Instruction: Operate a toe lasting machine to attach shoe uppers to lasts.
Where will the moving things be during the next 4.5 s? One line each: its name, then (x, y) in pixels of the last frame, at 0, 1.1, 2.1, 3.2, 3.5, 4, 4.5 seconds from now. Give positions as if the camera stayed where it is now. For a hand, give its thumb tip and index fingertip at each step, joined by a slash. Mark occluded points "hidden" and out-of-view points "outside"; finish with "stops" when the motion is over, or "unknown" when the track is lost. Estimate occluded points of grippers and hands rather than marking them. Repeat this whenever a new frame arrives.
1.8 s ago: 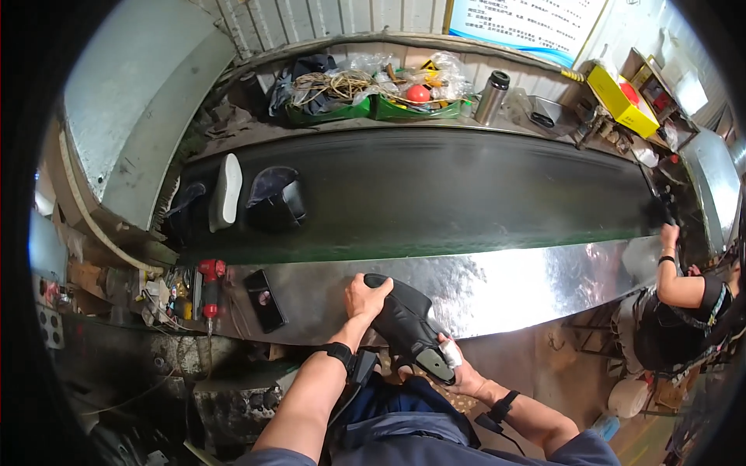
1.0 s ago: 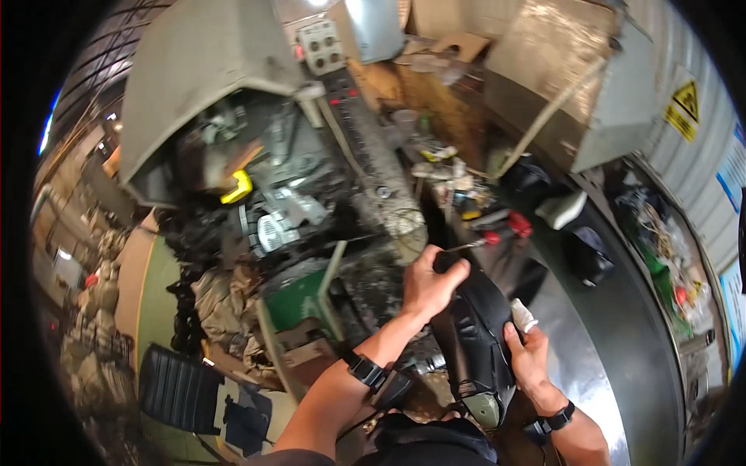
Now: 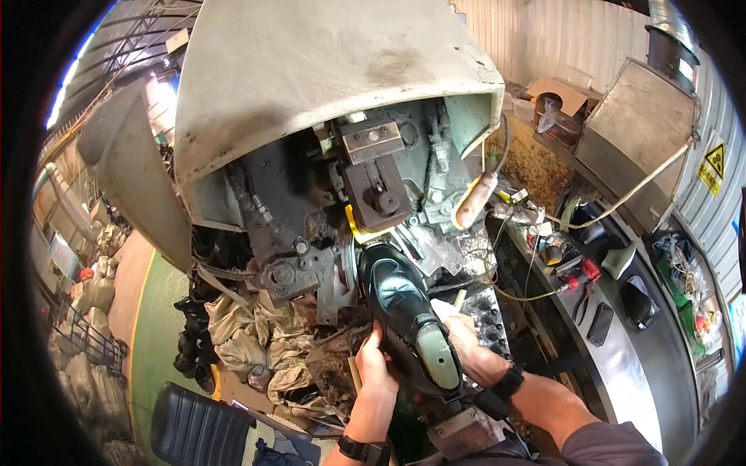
black leather shoe upper: (638, 303) (638, 303) (638, 303) (638, 303) (638, 303) (638, 303) (653, 330)
left hand: (376, 323)/(389, 325) (376, 328)/(388, 323) (334, 361)/(323, 351) outside unknown
right hand: (432, 322)/(428, 314) (425, 310)/(418, 308) (458, 316)/(451, 316) (562, 413)/(561, 411) (588, 451)/(587, 449) (627, 405)/(628, 401) (649, 348)/(643, 358)

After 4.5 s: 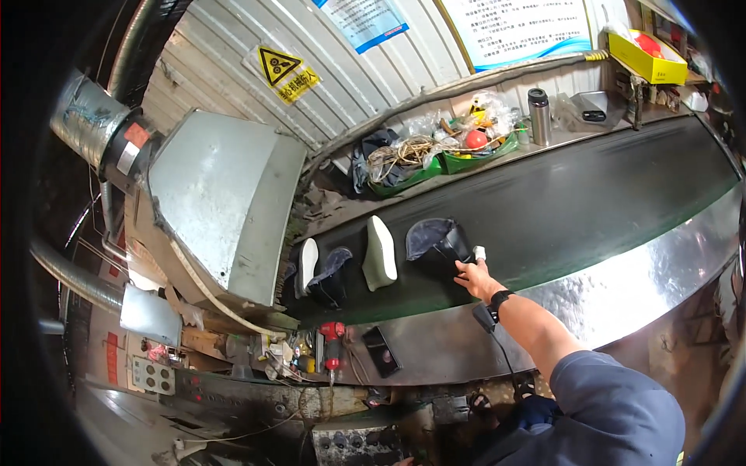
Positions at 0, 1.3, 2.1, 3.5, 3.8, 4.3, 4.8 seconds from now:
black leather shoe upper: (438, 245) (562, 343) (533, 343) (480, 353) (462, 378) outside outside
pale green shoe last: (380, 253) (380, 253) (485, 329) (512, 384) (509, 407) outside outside
left hand: (421, 464)/(412, 456) (405, 289)/(387, 265) (463, 309)/(482, 319) (461, 322)/(451, 324) (423, 354)/(419, 352) outside outside
right hand: (455, 262)/(474, 256) (583, 373)/(588, 358) (571, 362)/(572, 338) (511, 402)/(516, 364) (497, 381)/(500, 353) (358, 465)/(350, 453) outside

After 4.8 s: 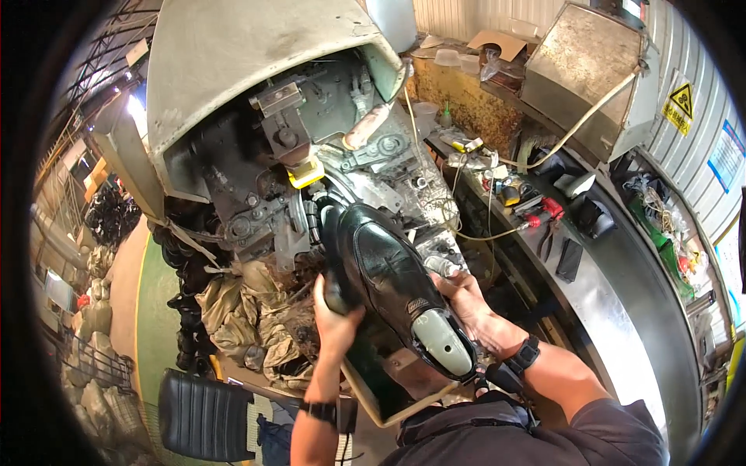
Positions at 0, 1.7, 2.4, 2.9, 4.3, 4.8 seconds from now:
black leather shoe on a green last: (336, 280) hidden (363, 343) (363, 363) (674, 378) (696, 398)
black leather shoe upper: (385, 274) (348, 251) (352, 246) (352, 246) hidden hidden
pale green shoe last: (441, 341) (382, 294) (384, 290) (384, 290) hidden hidden
left hand: (363, 305)/(324, 272) (331, 272)/(341, 264) (382, 344)/(355, 340) (382, 374)/(367, 358) (539, 333)/(540, 315) (581, 307)/(582, 295)
right hand: (436, 274)/(431, 275) (377, 246)/(372, 244) (463, 256)/(468, 253) (445, 254)/(457, 244) (676, 389)/(672, 392) (577, 348)/(596, 324)

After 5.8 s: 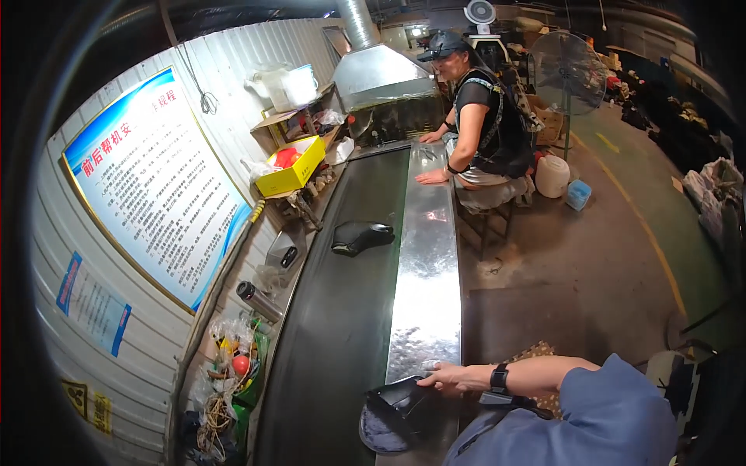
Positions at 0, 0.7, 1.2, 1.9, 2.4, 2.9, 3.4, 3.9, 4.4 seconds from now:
black leather shoe upper: (400, 416) (405, 413) (401, 372) (426, 437) (433, 431) (429, 430) outside hidden hidden
pale green shoe last: outside outside (388, 438) (376, 444) (478, 406) (479, 406) (521, 436) outside hidden
left hand: outside outside (441, 443)/(429, 433) (374, 446)/(384, 444) (382, 449)/(388, 452) (394, 439)/(394, 451) outside unknown
right hand: (419, 381)/(427, 375) (425, 388)/(424, 376) (437, 343)/(433, 356) (494, 411)/(478, 417) (489, 415)/(446, 398) (498, 404)/(456, 402) outside/(438, 458) unknown

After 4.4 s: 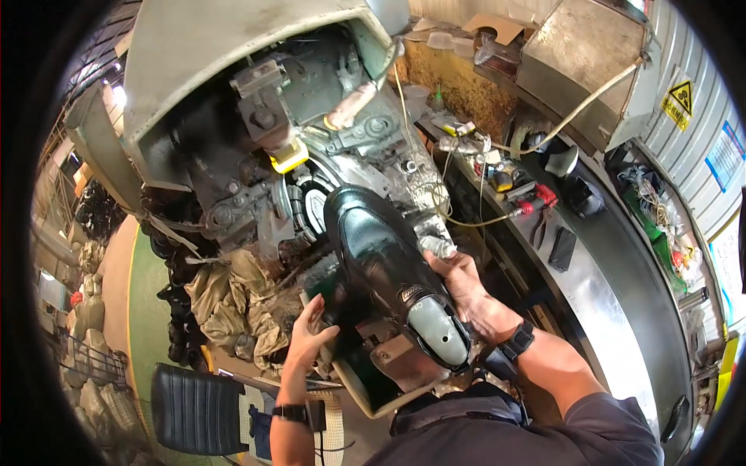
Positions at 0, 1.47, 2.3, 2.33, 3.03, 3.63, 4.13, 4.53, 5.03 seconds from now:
black leather shoe upper: hidden hidden hidden hidden (316, 361) (623, 310) (659, 379) (685, 407) (685, 407)
pale green shoe last: hidden hidden hidden hidden hidden (651, 349) (680, 385) (686, 394) (686, 394)
black leather shoe upper: (380, 254) (336, 227) (338, 228) (338, 228) (338, 228) hidden hidden hidden hidden
pale green shoe last: (438, 331) (365, 283) (365, 281) (365, 281) (365, 281) hidden hidden hidden hidden
left hand: (333, 323)/(317, 292) (325, 260)/(335, 251) (367, 324)/(353, 323) (370, 335)/(354, 333) (231, 352)/(239, 346) (464, 250)/(479, 252) (530, 317)/(524, 311) (544, 305)/(541, 300) (584, 308)/(585, 303)
right hand: (427, 254)/(423, 259) (371, 235)/(368, 233) (417, 228)/(414, 233) (428, 226)/(425, 232) (445, 279)/(439, 273) (561, 370)/(587, 323) (668, 389)/(663, 390) (607, 379)/(603, 380) (586, 455)/(578, 457)

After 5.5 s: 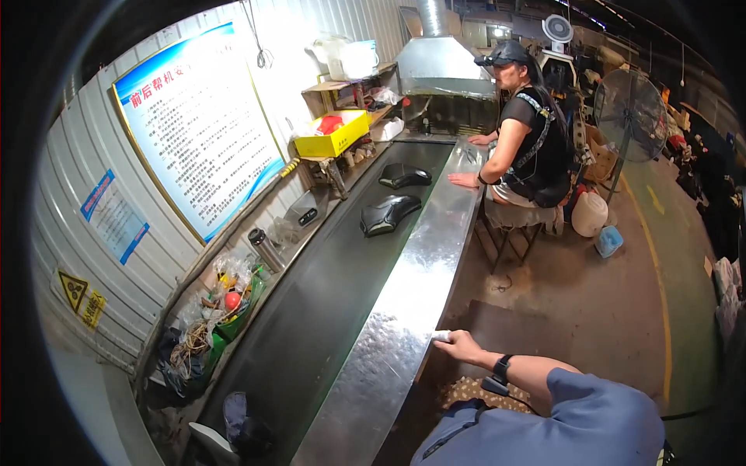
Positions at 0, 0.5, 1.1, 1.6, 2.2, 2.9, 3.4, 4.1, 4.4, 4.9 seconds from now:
black leather shoe upper: hidden hidden hidden hidden outside (377, 239) stops
pale green shoe last: hidden hidden hidden hidden outside (367, 262) hidden hidden hidden hidden
black leather shoe upper: (246, 428) (246, 428) (246, 428) (246, 428) (246, 428) (246, 428) (256, 399) (334, 386) (380, 378) (389, 380)
right hand: (437, 344)/(443, 342) (382, 371)/(388, 371) (372, 381)/(379, 379) (344, 425)/(347, 418) (348, 443)/(335, 435) (329, 360)/(329, 346) (272, 399)/(277, 386) (392, 376)/(404, 368) (419, 380)/(421, 374) (421, 376)/(420, 361)

